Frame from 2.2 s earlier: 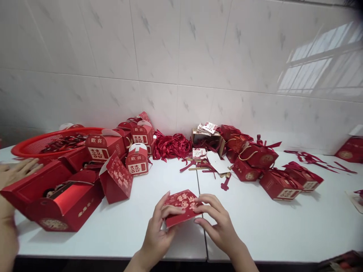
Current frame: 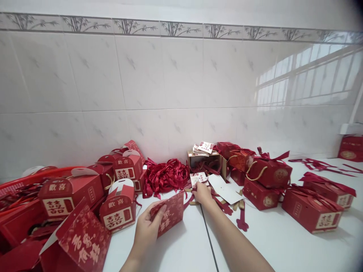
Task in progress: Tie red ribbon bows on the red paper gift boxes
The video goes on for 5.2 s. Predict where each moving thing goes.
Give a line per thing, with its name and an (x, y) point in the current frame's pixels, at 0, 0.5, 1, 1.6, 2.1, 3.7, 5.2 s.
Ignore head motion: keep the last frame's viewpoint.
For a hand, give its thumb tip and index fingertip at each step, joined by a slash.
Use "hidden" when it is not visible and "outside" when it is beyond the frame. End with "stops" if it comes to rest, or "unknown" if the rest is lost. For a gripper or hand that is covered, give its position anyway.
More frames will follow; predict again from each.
red patterned paper gift box: (170, 212) (186, 215) (186, 215) (186, 215) (186, 215) (177, 212) (209, 195)
dark red ribbon strap: (189, 201) (225, 204) (210, 189) (220, 221) (235, 267) (230, 242) (221, 183)
left hand: (168, 204)/(169, 202) (202, 177)/(196, 189) (204, 197)/(210, 198) (221, 211)/(225, 228) unknown
right hand: (193, 187)/(195, 183) (206, 167)/(209, 167) (212, 196)/(212, 186) (225, 218)/(214, 216) (236, 256)/outside (242, 223)/(228, 251) (217, 180)/(218, 179)

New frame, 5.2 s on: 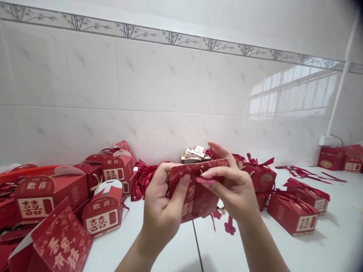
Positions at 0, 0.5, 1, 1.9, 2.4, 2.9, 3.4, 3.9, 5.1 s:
red patterned paper gift box: (196, 193) (194, 191) (193, 186) (188, 171) (197, 173) (198, 183) (202, 199) (205, 200) (226, 228)
dark red ribbon strap: (206, 181) (208, 178) (209, 179) (208, 183) (207, 183) (209, 191) (215, 212) (211, 204) (236, 260)
left hand: (188, 175)/(188, 174) (190, 180)/(193, 173) (189, 182)/(194, 172) (190, 187)/(204, 179) (193, 187)/(209, 177) (208, 203)/(201, 195) (213, 213)/(200, 219) (201, 207)/(210, 204) (233, 254)/(237, 252)
right hand: (203, 180)/(204, 178) (208, 178)/(207, 175) (210, 177)/(208, 176) (217, 175)/(206, 182) (220, 175)/(205, 184) (214, 186)/(222, 186) (212, 221)/(233, 215) (215, 205)/(218, 207) (222, 242)/(226, 219)

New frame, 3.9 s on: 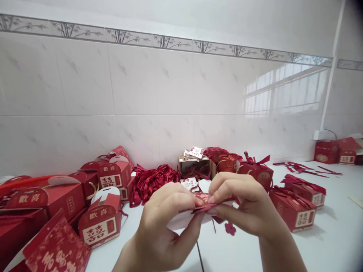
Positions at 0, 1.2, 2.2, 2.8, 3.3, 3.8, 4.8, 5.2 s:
red patterned paper gift box: (199, 206) (219, 233) (220, 223) (185, 191) (210, 206) (214, 205) (202, 202) (200, 212)
dark red ribbon strap: (205, 209) (228, 267) (225, 252) (210, 193) (246, 187) (256, 229) (240, 228) (237, 226)
left hand: (196, 212)/(203, 210) (224, 262)/(228, 259) (214, 242)/(223, 247) (175, 193)/(172, 197) (205, 215)/(208, 217) (203, 220)/(216, 233) (205, 218)/(212, 226) (204, 211)/(214, 207)
right hand: (209, 210)/(212, 212) (216, 248)/(219, 225) (222, 213)/(225, 213) (224, 200)/(222, 202) (261, 173)/(285, 159) (231, 203)/(230, 201) (230, 215)/(213, 220) (225, 210)/(210, 220)

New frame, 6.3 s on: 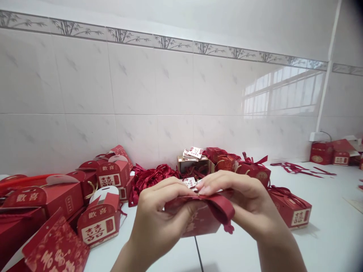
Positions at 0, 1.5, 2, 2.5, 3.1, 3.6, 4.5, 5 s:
red patterned paper gift box: (197, 216) (281, 186) stops
red patterned paper gift box: (54, 247) (54, 247) outside (99, 258) (172, 215) (172, 218) hidden hidden
left hand: (194, 197)/(200, 202) (137, 179)/(133, 159) (68, 226)/(77, 203) (108, 207)/(111, 173) (160, 169)/(138, 147) (166, 168)/(157, 188) unknown
right hand: (216, 204)/(204, 197) (316, 157)/(315, 152) unknown

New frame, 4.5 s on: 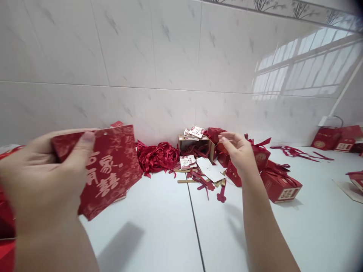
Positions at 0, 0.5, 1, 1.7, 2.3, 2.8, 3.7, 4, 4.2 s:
red patterned paper gift box: hidden hidden (138, 197) (163, 224) (171, 222) (178, 227) (189, 215) (203, 218) (206, 220)
dark red ribbon strap: (196, 177) (193, 176) (197, 175) (190, 179) (188, 163) (195, 178) (205, 177) (213, 178) (212, 179)
right hand: (221, 138)/(219, 136) (191, 171)/(190, 167) (190, 155)/(190, 154) (187, 178)/(177, 173) (195, 161)/(185, 154) (195, 169)/(191, 166) (203, 170)/(203, 168) (216, 176)/(217, 174) (217, 177)/(218, 176)

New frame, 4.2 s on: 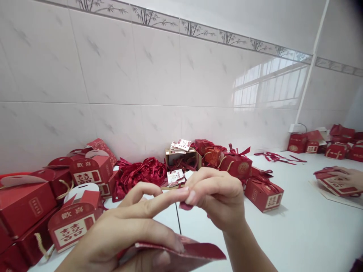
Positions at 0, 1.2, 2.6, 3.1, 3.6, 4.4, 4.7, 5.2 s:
red patterned paper gift box: (184, 255) (152, 197) (165, 207) (141, 197) (139, 199) (176, 209) (167, 211) (166, 209)
dark red ribbon strap: (186, 205) (165, 193) (174, 229) (171, 200) (177, 196) (211, 229) (202, 218) (198, 218)
left hand: (170, 251)/(185, 257) (149, 190)/(157, 180) (162, 234)/(159, 233) (141, 202)/(133, 200) (138, 196)/(127, 196) (173, 216)/(175, 223) (170, 217)/(173, 224) (168, 215)/(172, 221)
right hand: (190, 203)/(186, 205) (178, 187)/(162, 192) (166, 220)/(174, 169) (176, 204)/(176, 186) (182, 192)/(180, 196) (214, 186)/(216, 179) (180, 212)/(168, 204) (183, 214)/(167, 208)

